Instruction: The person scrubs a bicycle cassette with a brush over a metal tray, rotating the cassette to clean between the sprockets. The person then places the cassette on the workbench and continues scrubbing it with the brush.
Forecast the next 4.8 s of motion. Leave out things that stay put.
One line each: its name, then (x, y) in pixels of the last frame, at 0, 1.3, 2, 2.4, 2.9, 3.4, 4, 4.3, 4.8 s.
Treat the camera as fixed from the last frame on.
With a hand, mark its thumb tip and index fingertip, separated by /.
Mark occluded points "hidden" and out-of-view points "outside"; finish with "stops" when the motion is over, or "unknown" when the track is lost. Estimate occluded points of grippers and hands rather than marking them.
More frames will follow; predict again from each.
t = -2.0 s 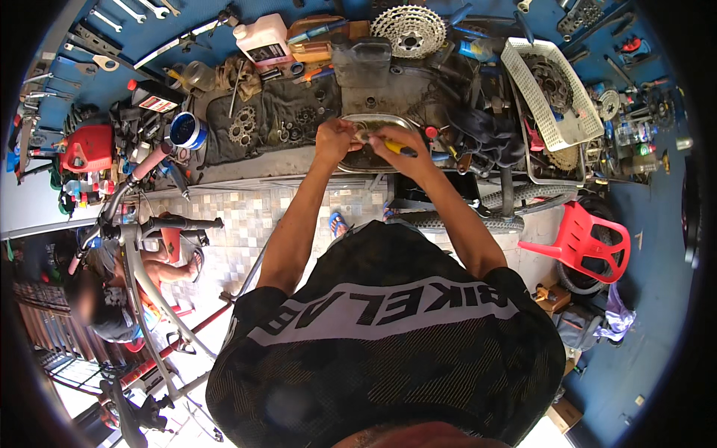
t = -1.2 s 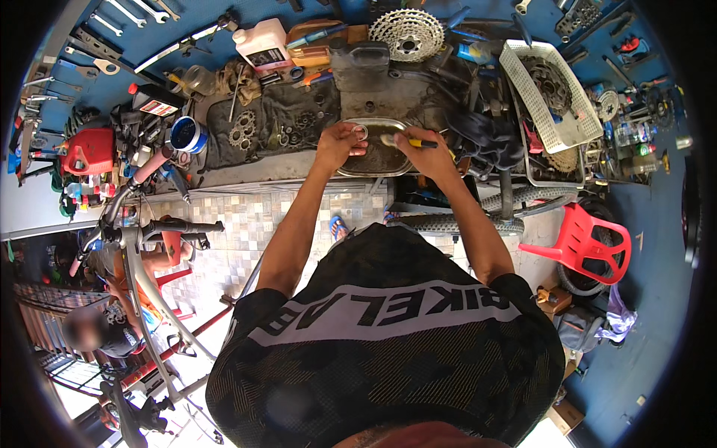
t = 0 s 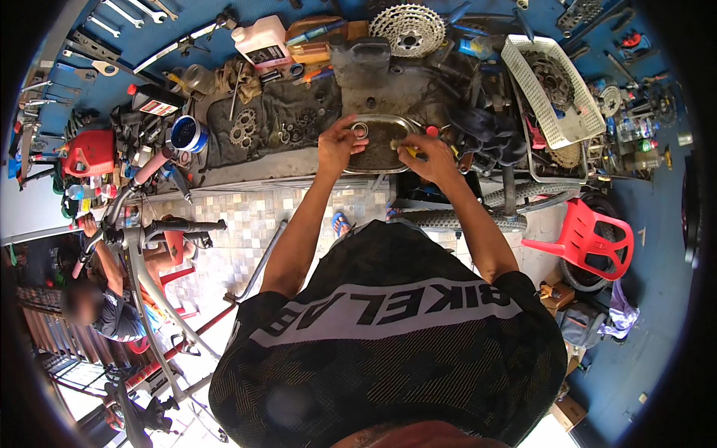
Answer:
yellow-handled brush: (411, 150) (394, 142) (413, 140) (408, 144) (417, 131) (416, 140) (402, 126) (399, 132) (394, 143)
small metal lockring: (360, 130) (361, 135) (359, 127) (374, 136) (380, 146) (383, 149) (367, 134) (364, 126) (360, 135)
left hand: (354, 131)/(358, 123) (351, 131)/(356, 129) (359, 128)/(361, 125) (356, 129)/(357, 122) (380, 147)/(379, 132) (381, 155)/(377, 140) (365, 130)/(365, 124) (355, 125)/(359, 118) (351, 130)/(351, 128)
right hand: (399, 153)/(406, 145) (379, 136)/(382, 131) (396, 143)/(397, 134) (394, 147)/(403, 141) (402, 131)/(411, 127) (403, 140)/(413, 136) (379, 119)/(382, 122) (383, 126)/(386, 128) (375, 147)/(376, 139)

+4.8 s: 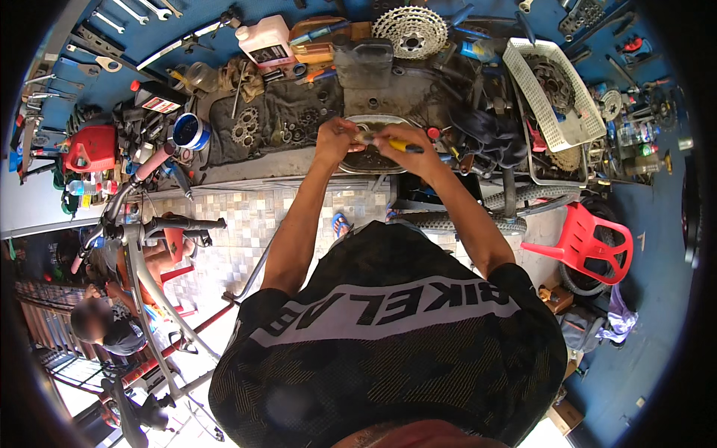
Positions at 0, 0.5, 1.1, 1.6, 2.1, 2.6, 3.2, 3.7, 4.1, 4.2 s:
yellow-handled brush: (397, 144) (418, 137) (430, 154) (416, 155) (418, 163) (417, 164) (419, 162) (409, 164) (421, 138) (395, 138)
silver bicycle cassette: (410, 35) (410, 35) (410, 35) (410, 35) (412, 37) (436, 40) (383, 88) (357, 117) (362, 120) (367, 120)
left hand: (354, 130)/(354, 128) (363, 128)/(361, 123) (263, 118)/(263, 117) (367, 26)/(358, 14) (403, 24)/(396, 11) (425, 23)/(429, 18) (355, 69)/(353, 58) (344, 100)/(339, 92) (359, 99)/(355, 81) (364, 96)/(362, 80)
right hand: (378, 147)/(379, 139) (402, 135)/(405, 130) (417, 150)/(420, 145) (403, 154)/(406, 149) (409, 164)/(413, 154) (408, 165)/(412, 155) (412, 163)/(415, 153) (403, 165)/(409, 151) (400, 131)/(410, 128) (378, 126)/(385, 122)

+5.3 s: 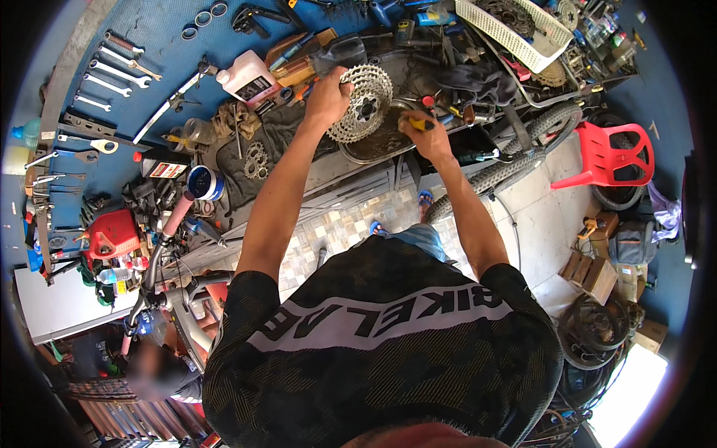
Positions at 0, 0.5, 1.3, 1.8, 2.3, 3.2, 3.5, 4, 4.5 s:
yellow-handled brush: (416, 123) (414, 103) (389, 133) (401, 126) (389, 119) (404, 128) (408, 120) (410, 101) (412, 105)
left hand: (348, 84)/(344, 72) (354, 85)/(344, 71) (346, 81)/(341, 68) (345, 88)/(338, 74) (348, 87)/(340, 73) (343, 90)/(335, 76) (341, 92)/(336, 79) (355, 99)/(345, 76) (364, 96)/(360, 72)
right hand: (402, 122)/(406, 114) (400, 89)/(397, 90) (379, 128)/(378, 117) (387, 128)/(392, 122) (377, 124)/(372, 110) (392, 133)/(394, 124) (398, 122)/(406, 115) (390, 99)/(394, 95) (395, 96)/(400, 95)

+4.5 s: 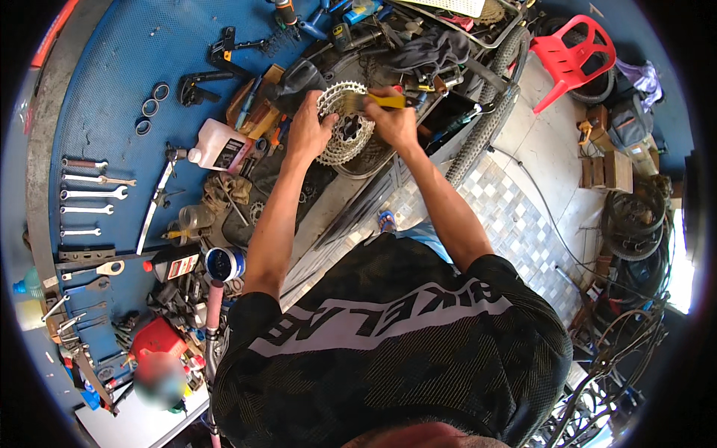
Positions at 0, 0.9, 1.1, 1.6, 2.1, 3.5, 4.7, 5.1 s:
yellow-handled brush: (383, 101) (384, 96) (401, 99) (401, 120) (397, 103) (381, 94) (378, 106) (389, 107)
left hand: (335, 114)/(320, 93) (341, 115)/(327, 92) (338, 114)/(325, 92) (338, 119)/(326, 100) (341, 114)/(328, 92) (347, 111)/(335, 87) (335, 113)/(321, 93) (335, 111)/(319, 91)
right hand: (364, 101)/(367, 97) (361, 95)/(366, 89) (381, 97)/(385, 94) (386, 127)/(394, 119) (376, 103)/(381, 93) (360, 91)/(365, 82) (358, 108)/(365, 98) (367, 107)/(374, 99)

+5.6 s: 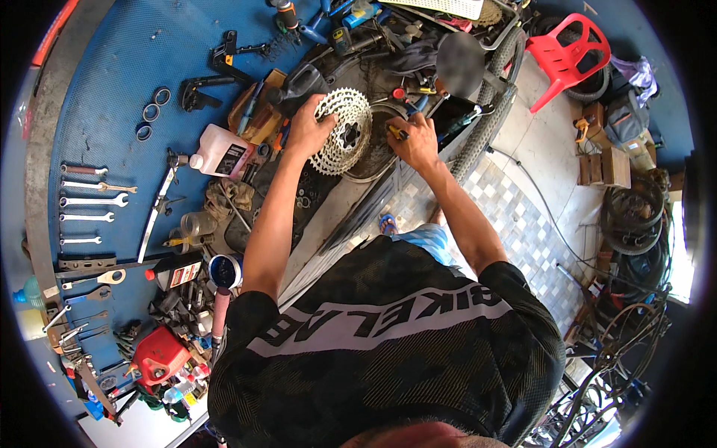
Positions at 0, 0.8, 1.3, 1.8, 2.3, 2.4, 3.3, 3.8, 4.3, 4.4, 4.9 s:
yellow-handled brush: (395, 132) (385, 135) (392, 129) (394, 110) (383, 104) (391, 104) (402, 118) (377, 101) (406, 103) (394, 103) (391, 99)
left hand: (338, 114)/(328, 96) (330, 125)/(311, 102) (325, 126)/(308, 102) (336, 120)/(332, 90) (337, 119)/(335, 89) (335, 118)/(332, 88) (331, 122)/(330, 96) (346, 117)/(341, 91) stops
right hand: (389, 134)/(392, 122) (371, 134)/(368, 121) (380, 132)/(379, 119) (369, 111)/(371, 100) (362, 105)/(365, 93) (363, 105)/(365, 93) (383, 125)/(386, 113) (361, 99)/(366, 86) (378, 100)/(384, 90) (374, 99)/(380, 88) (371, 98)/(377, 87)

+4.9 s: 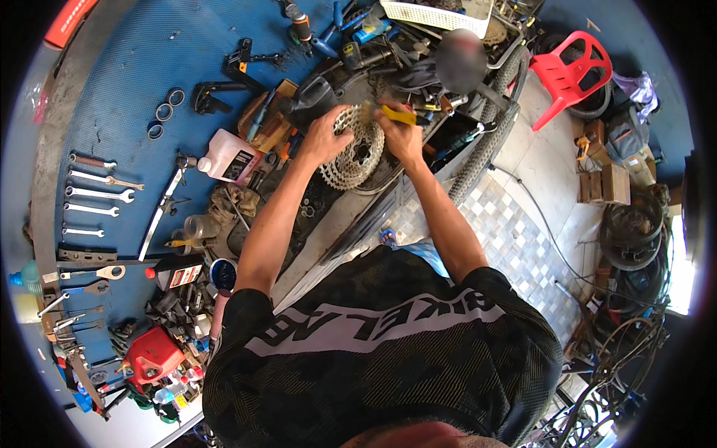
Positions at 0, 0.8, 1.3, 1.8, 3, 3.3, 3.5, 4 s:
yellow-handled brush: (395, 115) (397, 120) (401, 129) (381, 130) (394, 114) (385, 113) (378, 119) (400, 111)
right hand: (376, 113)/(382, 103) (373, 126)/(376, 114) (379, 128)/(380, 119) (368, 130)/(372, 121) (376, 113)/(380, 119) (367, 118)/(373, 117) (359, 123)/(366, 121) (376, 114)/(382, 116)

